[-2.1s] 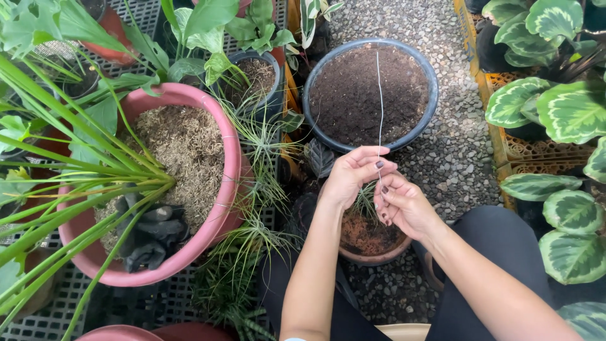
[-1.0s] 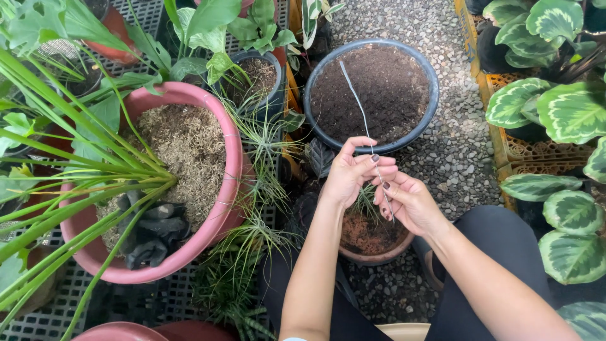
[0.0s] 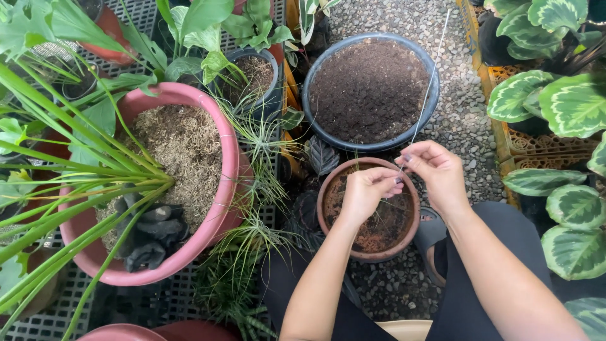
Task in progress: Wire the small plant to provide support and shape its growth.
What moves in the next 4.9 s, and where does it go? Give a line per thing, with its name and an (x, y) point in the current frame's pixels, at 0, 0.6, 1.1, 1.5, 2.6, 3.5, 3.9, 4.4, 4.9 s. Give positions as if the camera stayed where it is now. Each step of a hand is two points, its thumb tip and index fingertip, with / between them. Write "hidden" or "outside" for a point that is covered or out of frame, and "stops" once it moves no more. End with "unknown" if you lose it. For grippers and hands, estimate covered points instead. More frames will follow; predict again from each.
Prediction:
thin silver wire: (424, 102) (427, 103) (430, 98) (419, 93) (436, 104) (409, 100) (403, 99) (366, 115) (396, 114)
left hand: (397, 181)/(401, 175) (402, 193)/(404, 177) (395, 191)/(398, 178) (389, 188)/(390, 176) (381, 173)/(386, 169) (369, 173)/(374, 177) (372, 176)/(376, 182) (383, 183)/(386, 186) (374, 172)/(381, 174)
right hand: (405, 156)/(404, 148) (403, 156)/(405, 148) (399, 155)/(402, 147) (386, 162)/(391, 147) (397, 159)/(391, 154) (387, 159)/(377, 156) (386, 159)/(377, 158) (383, 164)/(374, 164) (389, 155)/(381, 153)

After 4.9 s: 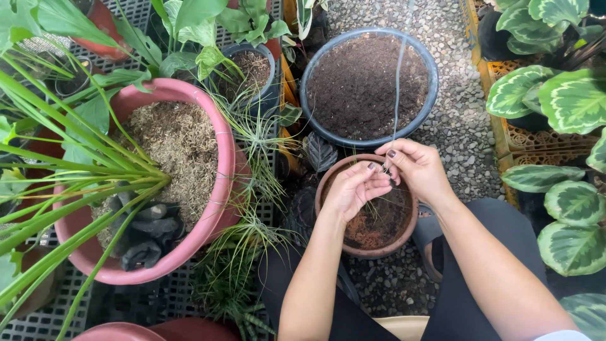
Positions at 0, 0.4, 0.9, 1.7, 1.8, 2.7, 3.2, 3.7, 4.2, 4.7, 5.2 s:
thin silver wire: (396, 109) (381, 96) (358, 101) (351, 106) (366, 96) (393, 114) (389, 98) (354, 109) (349, 141) (375, 183) (387, 121)
left hand: (374, 168)/(381, 170) (379, 170)/(382, 175) (374, 176)/(369, 180) (373, 175)/(375, 175) (367, 170)/(374, 170) (372, 175)/(375, 179) (372, 177)/(375, 185) (372, 179)/(374, 188) (371, 183)/(372, 191) (368, 180)/(375, 191) (370, 178)/(371, 184)
right hand: (389, 151)/(381, 149) (387, 155)/(381, 148) (382, 167)/(370, 148) (384, 167)/(373, 150) (388, 164)/(377, 146) (386, 163)/(381, 160) (382, 170)/(377, 166) (382, 175)/(371, 162) (382, 181)/(383, 185) (381, 180)/(377, 181) (388, 179)/(382, 173)

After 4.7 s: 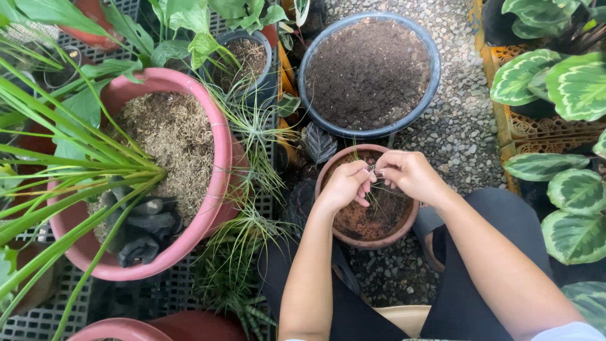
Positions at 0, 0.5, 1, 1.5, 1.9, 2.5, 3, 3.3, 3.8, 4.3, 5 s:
thin silver wire: (375, 173) (387, 110) (402, 93) (366, 100) (355, 112) (363, 95) (372, 92) (386, 87) (377, 159) (369, 98) (350, 103)
left hand: (368, 170)/(375, 181) (370, 168)/(372, 174) (363, 159)/(371, 169) (377, 165)/(380, 169) (374, 166)/(374, 174) (375, 166)/(378, 177) (376, 165)/(380, 177) (378, 162)/(384, 175) (369, 162)/(378, 169) (372, 167)/(378, 173) (371, 167)/(374, 175)
right hand: (382, 170)/(377, 172) (388, 169)/(383, 163) (387, 166)/(387, 169) (386, 161)/(382, 158) (386, 161)/(380, 160) (382, 166)/(383, 169) (384, 167)/(386, 171) (384, 164)/(387, 170) (385, 157)/(381, 151) (386, 157)/(378, 151) (380, 161)/(377, 159)

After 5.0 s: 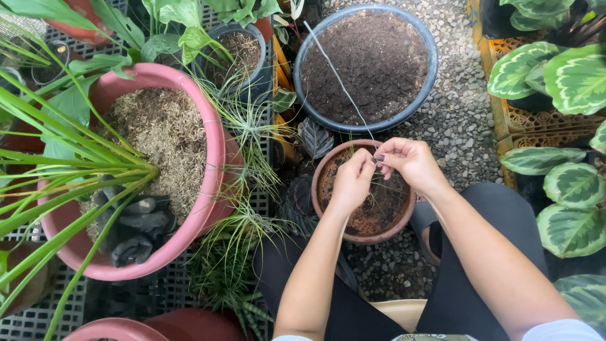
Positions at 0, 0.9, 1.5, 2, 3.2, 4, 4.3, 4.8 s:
thin silver wire: (348, 97) (377, 101) (358, 113) (329, 125) (374, 146) (376, 133) (361, 150) (357, 131)
left hand: (370, 161)/(373, 170) (367, 162)/(379, 167) (372, 169)/(376, 163) (370, 175)/(373, 172) (365, 173)/(369, 169) (370, 176)/(371, 171) stops
right hand: (379, 156)/(376, 153) (381, 148)/(378, 144) (381, 157)/(373, 152) (374, 161)/(363, 146) (372, 166)/(364, 164) (379, 165)/(371, 165) (371, 170)/(365, 172) (374, 162)/(367, 158)

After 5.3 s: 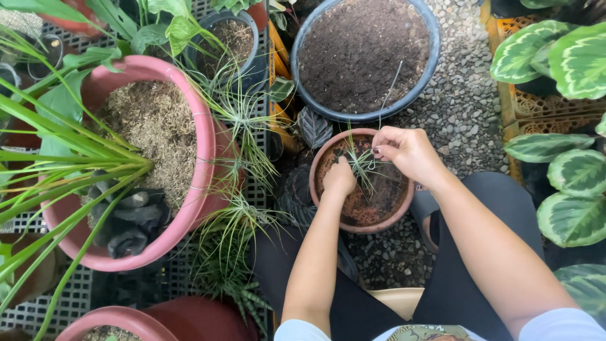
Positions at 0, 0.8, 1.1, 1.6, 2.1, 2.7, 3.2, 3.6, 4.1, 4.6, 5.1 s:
thin silver wire: (381, 114) (371, 118) (373, 113) (377, 149) (379, 148) (374, 145) (376, 140) (378, 139) (376, 139) (386, 125) (389, 122)
small spiky air plant: (360, 165) (356, 162) (360, 149) (351, 132) (352, 127) (353, 131) (354, 132) (357, 135) (352, 137) (343, 132) (345, 131)
left hand: (350, 174)/(342, 161) (370, 187)/(345, 167) (360, 157)/(357, 157) (358, 144)/(356, 142) (358, 142)/(356, 138) (366, 143)/(363, 140) (370, 143)/(367, 140) (368, 145)/(366, 145) (369, 145)/(368, 145) (367, 141)/(365, 138) (377, 149)/(368, 134)
right hand: (378, 148)/(374, 148) (379, 154)/(374, 153) (378, 154)/(371, 154) (382, 146)/(380, 147) (384, 140)/(378, 140) (379, 139)/(377, 143) (384, 136)/(380, 139) (384, 135)/(382, 138) (382, 135)/(380, 140) (398, 119)/(392, 123) (398, 122)/(395, 122)

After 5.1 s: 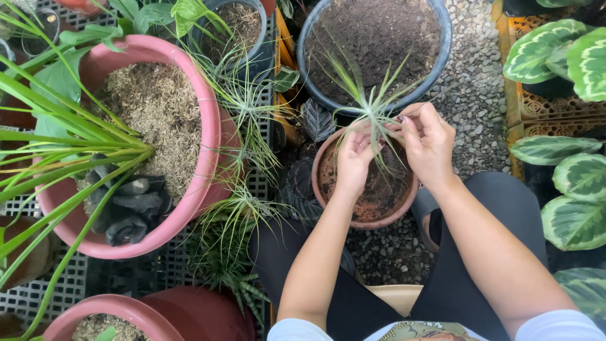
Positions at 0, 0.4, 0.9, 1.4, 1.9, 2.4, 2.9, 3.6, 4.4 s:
thin silver wire: (398, 116) (398, 120) (395, 123) (400, 119) (399, 122) (394, 125) (411, 89) (407, 85) (397, 122)
small spiky air plant: (371, 115) (386, 116) (386, 119) (386, 117) (386, 117) (383, 117) (385, 116) (390, 121) (387, 125)
left hand: (383, 142)/(374, 127) (386, 144)/(380, 134) (383, 142)/(376, 135) (379, 142)/(380, 137) stops
right hand: (407, 115)/(404, 116) (405, 116)/(402, 117) (398, 118)/(397, 124) (407, 116)/(401, 116) (405, 116)/(403, 117) (403, 124)/(399, 118) (404, 124)/(400, 108) (396, 124)/(389, 120) (402, 123)/(396, 125)

